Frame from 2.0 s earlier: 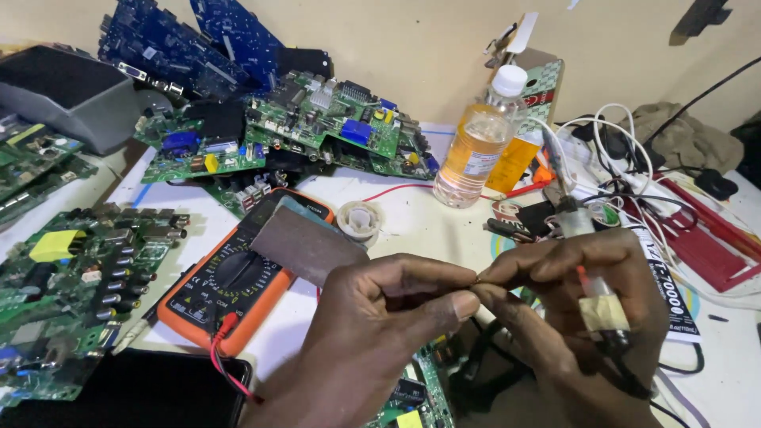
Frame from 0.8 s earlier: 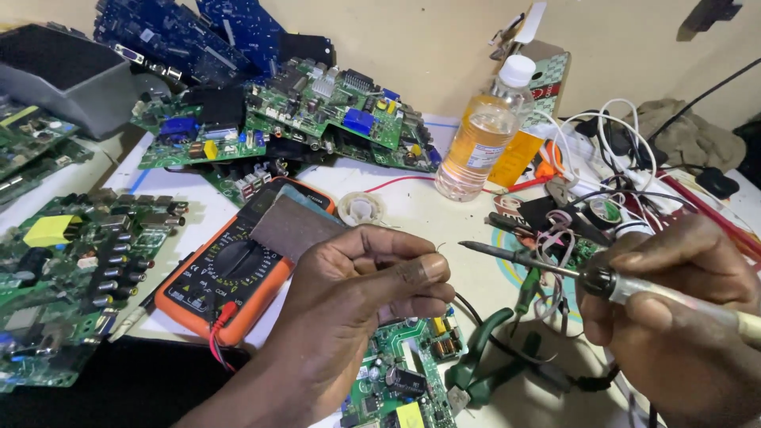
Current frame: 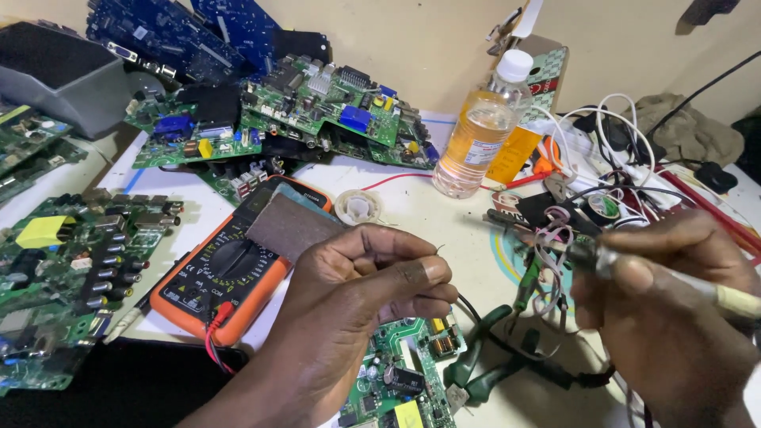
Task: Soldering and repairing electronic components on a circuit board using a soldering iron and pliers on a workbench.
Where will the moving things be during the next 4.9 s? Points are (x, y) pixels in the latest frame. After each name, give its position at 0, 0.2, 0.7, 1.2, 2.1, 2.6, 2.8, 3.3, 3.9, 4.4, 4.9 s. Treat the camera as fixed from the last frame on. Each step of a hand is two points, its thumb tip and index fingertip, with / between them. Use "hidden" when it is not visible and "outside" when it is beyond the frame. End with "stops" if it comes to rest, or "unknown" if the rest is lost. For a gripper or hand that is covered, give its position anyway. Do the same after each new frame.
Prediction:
soldering iron with clear taped handle: (616, 264) (612, 237) (547, 271) (538, 265) (545, 260) (540, 256) (530, 260) (518, 265) (523, 279) (516, 261) (611, 220)
tiny component with wire leads: (440, 250) (454, 260) (485, 294) (485, 293) (494, 301) (490, 307) (483, 306) (478, 310) (474, 304) (489, 295) (454, 258)
left hand: (441, 266)/(432, 253) (454, 278)/(446, 262) (474, 306)/(479, 295) (473, 310)/(478, 284) (486, 309)/(498, 294) (485, 318)/(483, 273) (480, 317)/(480, 268) (481, 325)/(475, 268) (465, 313)/(444, 279) (489, 305)/(494, 281) (454, 270)/(458, 247)
right hand: (630, 272)/(629, 257) (642, 248)/(612, 212) (485, 290)/(538, 275) (488, 304)/(533, 262) (504, 308)/(521, 243) (508, 300)/(522, 240) (495, 303)/(511, 244) (484, 314)/(497, 250) (482, 322)/(510, 267) (506, 301)/(502, 238) (673, 212)/(592, 193)

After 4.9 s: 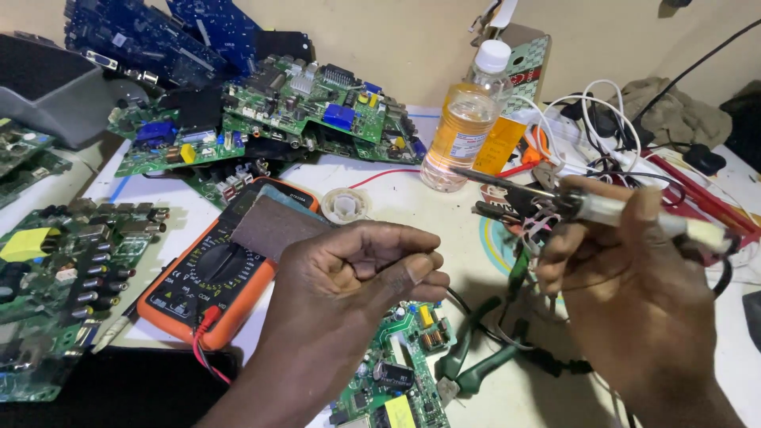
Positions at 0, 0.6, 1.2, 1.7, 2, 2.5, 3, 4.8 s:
soldering iron with clear taped handle: (589, 207) (575, 234) (573, 237) (571, 236) (573, 237) (585, 226) (558, 289) outside
tiny component with wire leads: (433, 252) (436, 249) (436, 251) (435, 249) (436, 249) (425, 243) (415, 237) hidden
left hand: (432, 264)/(437, 241) (431, 263)/(430, 242) (435, 266)/(429, 246) (435, 265)/(429, 245) (436, 263)/(430, 247) (425, 255)/(419, 240) (414, 246)/(408, 235) (403, 247)/(399, 227)
right hand: (647, 197)/(569, 181) (594, 204)/(564, 227) (583, 204)/(570, 240) (589, 200)/(556, 229) (591, 203)/(569, 236) (609, 229)/(602, 220) (565, 299)/(561, 255) outside

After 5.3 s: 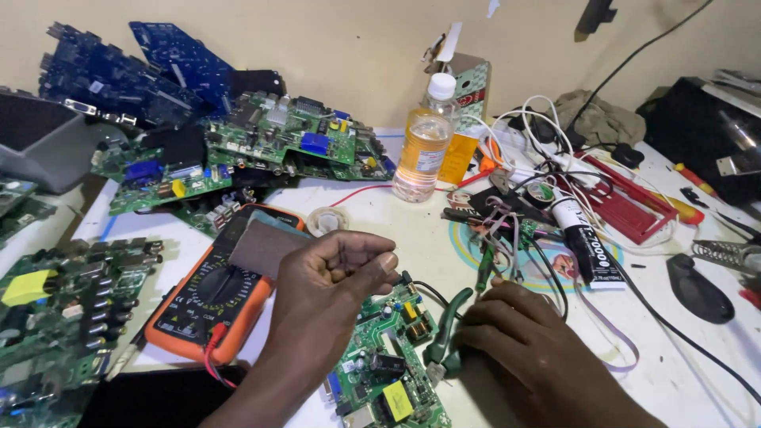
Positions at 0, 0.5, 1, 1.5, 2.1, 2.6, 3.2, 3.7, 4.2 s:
tiny component with wire leads: hidden hidden (395, 241) (402, 243) (413, 257) (411, 240) (415, 246) (415, 241) (410, 241)
green-handled needle-nose pliers: (445, 342) (577, 185) (455, 252) (466, 257) (478, 268) (488, 251) (475, 261) stops
left hand: (393, 258)/(392, 246) (394, 255)/(392, 243) (390, 243)/(384, 239) (403, 251)/(396, 244) (412, 263)/(409, 254) (412, 255)/(405, 239) (420, 266)/(406, 242) (412, 253)/(410, 242) (402, 247)/(389, 218)
right hand: (474, 354)/(452, 337) (546, 202)/(563, 204) (452, 260)/(470, 259) (463, 262)/(488, 268) (473, 277)/(499, 275) (469, 256)/(500, 267) (462, 270)/(495, 277) (467, 272)/(491, 278) (472, 264)/(487, 266)

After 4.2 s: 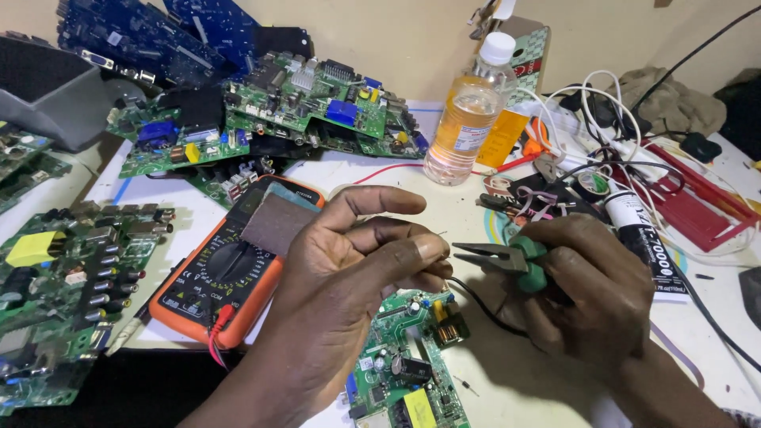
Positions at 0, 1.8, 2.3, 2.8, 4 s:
tiny component with wire leads: (444, 235) hidden hidden hidden (420, 221)
green-handled needle-nose pliers: (523, 262) (507, 246) stops
green circuit board with slot and yellow transformer: (407, 366) (415, 367) (412, 364) (421, 350) (450, 302)
left hand: (435, 243)/(420, 205) (372, 304)/(399, 290) (378, 292)/(395, 296) (392, 257)/(406, 253) (420, 231)/(423, 205)

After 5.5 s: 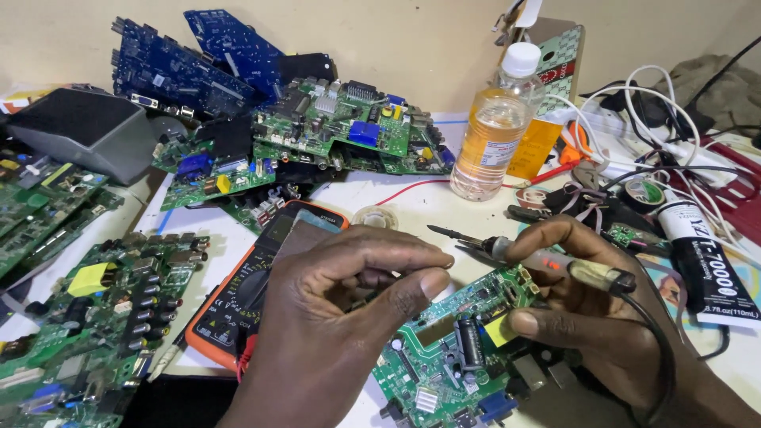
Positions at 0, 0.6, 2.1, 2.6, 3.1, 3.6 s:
soldering iron with clear taped handle: (529, 254) (528, 252) (491, 270) (483, 263) stops
tiny component with wire leads: (447, 270) (452, 296) (447, 307) (436, 296) (426, 285) (435, 301)
green circuit board with slot and yellow transformer: (464, 345) (462, 345) (426, 370) (435, 377) (423, 371) (433, 360)
left hand: (436, 280)/(445, 264) (448, 298)/(448, 297) (442, 304)/(437, 307) (434, 299)/(444, 310) (419, 293)/(427, 284) (425, 305)/(431, 305)
right hand: (514, 321)/(513, 260) (515, 317)/(511, 258) (468, 324)/(476, 300) (480, 328)/(464, 305) (466, 324)/(457, 276) (467, 348)/(466, 283)

